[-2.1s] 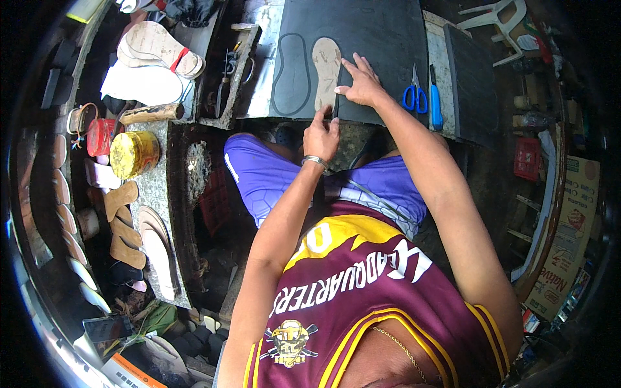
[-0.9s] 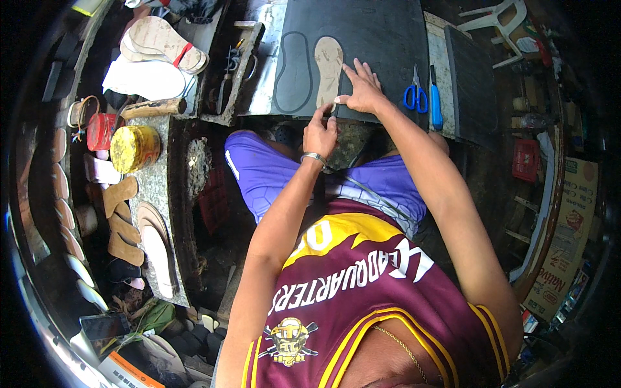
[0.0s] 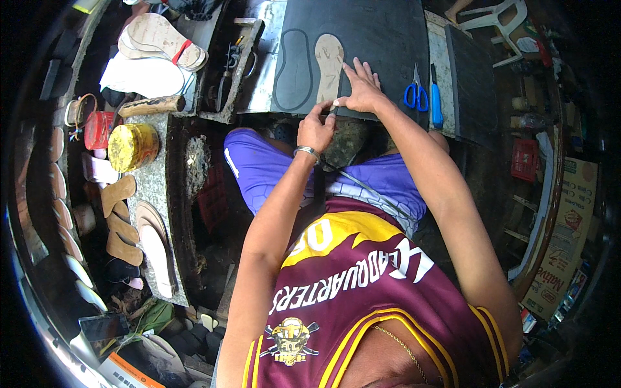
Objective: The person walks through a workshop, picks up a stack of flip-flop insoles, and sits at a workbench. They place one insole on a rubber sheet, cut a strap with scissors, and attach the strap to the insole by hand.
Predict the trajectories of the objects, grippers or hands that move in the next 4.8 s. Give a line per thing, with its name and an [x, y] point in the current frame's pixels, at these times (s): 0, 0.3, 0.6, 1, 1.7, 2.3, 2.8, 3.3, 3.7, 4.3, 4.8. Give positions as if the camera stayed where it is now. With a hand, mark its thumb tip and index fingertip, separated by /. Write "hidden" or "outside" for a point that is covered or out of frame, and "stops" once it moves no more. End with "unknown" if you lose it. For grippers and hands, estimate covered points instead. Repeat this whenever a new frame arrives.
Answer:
thin black rubber strap: [328, 160] [327, 161] [326, 161] [326, 161] [328, 160] [330, 156] [331, 153] [330, 151] [329, 153] [327, 151] [332, 147]
left hand: [333, 114]/[329, 102] [333, 116]/[329, 103] [332, 116]/[328, 104] [332, 116]/[325, 107] [329, 115]/[318, 106] [326, 113]/[314, 103] [326, 112]/[315, 104] [326, 110]/[316, 99] [326, 111]/[315, 99] [314, 120]/[307, 107] [327, 117]/[324, 118]

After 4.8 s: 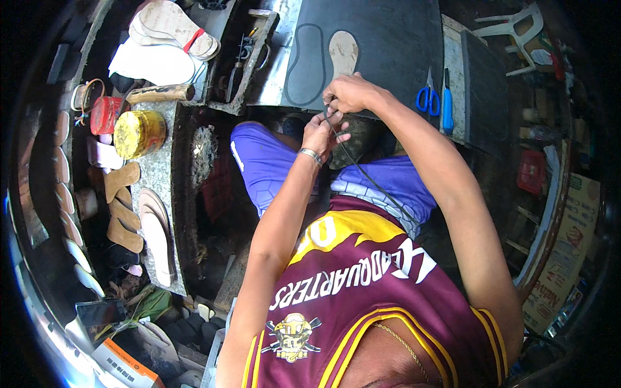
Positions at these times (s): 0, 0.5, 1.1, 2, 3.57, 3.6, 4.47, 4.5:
thin black rubber strap: [342, 144] [343, 141] [346, 136] [338, 114] [360, 116] stops
right hand: [335, 108]/[330, 103] [330, 109]/[326, 102] [327, 108]/[321, 107] [342, 109]/[339, 106] [318, 97]/[321, 93] stops

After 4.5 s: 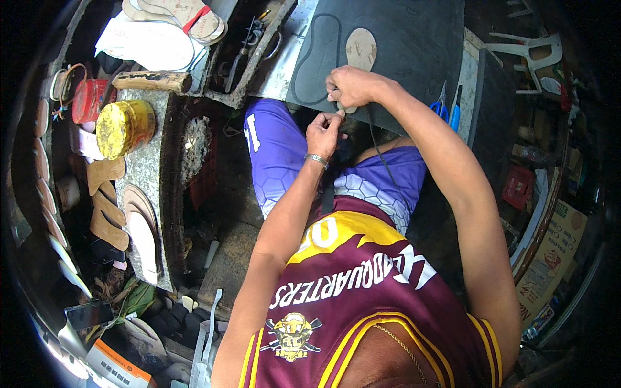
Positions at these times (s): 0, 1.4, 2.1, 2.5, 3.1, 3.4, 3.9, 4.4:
thin black rubber strap: [371, 124] [370, 131] [394, 120] [380, 121] [378, 124] [374, 123] [371, 130] [366, 145]
beige flip-flop insole: [360, 56] [360, 56] [360, 56] [360, 56] [360, 56] [360, 56] [368, 65] [359, 86]
large dark grey rubber sheet: [387, 48] [387, 48] [387, 48] [387, 48] [387, 48] [387, 48] [397, 52] [387, 63]
left hand: [342, 111]/[340, 122] [339, 111]/[342, 126] [339, 108]/[339, 124] [341, 109]/[341, 124] [344, 108]/[343, 123] [344, 107]/[341, 119] [344, 103]/[344, 118] [339, 125]/[338, 138]
right hand: [332, 97]/[336, 93] [338, 100]/[341, 94] [347, 91]/[351, 88] [345, 92]/[353, 90] [349, 91]/[353, 87] [349, 91]/[351, 86] [347, 92]/[352, 84] [349, 116]/[348, 105]

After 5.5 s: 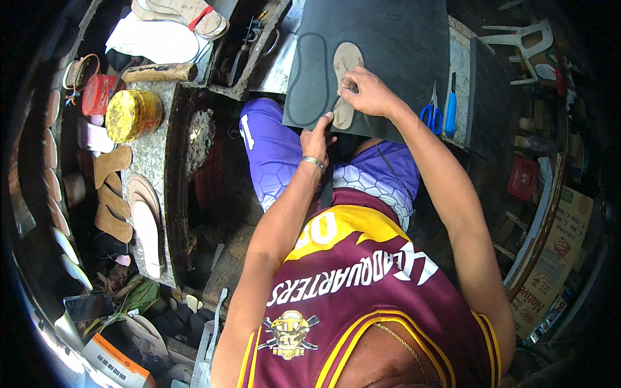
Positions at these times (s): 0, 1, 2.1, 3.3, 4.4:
thin black rubber strap: [368, 121] [367, 117] [355, 95] [361, 112] [376, 110]
left hand: [330, 114]/[329, 118] [332, 107]/[321, 111] [338, 118]/[335, 101] [354, 114]/[349, 95] [404, 171]/[407, 160]
right hand: [340, 93]/[344, 88] [338, 90]/[344, 84] [356, 105]/[358, 92] [431, 107]/[437, 100] [424, 173]/[424, 168]

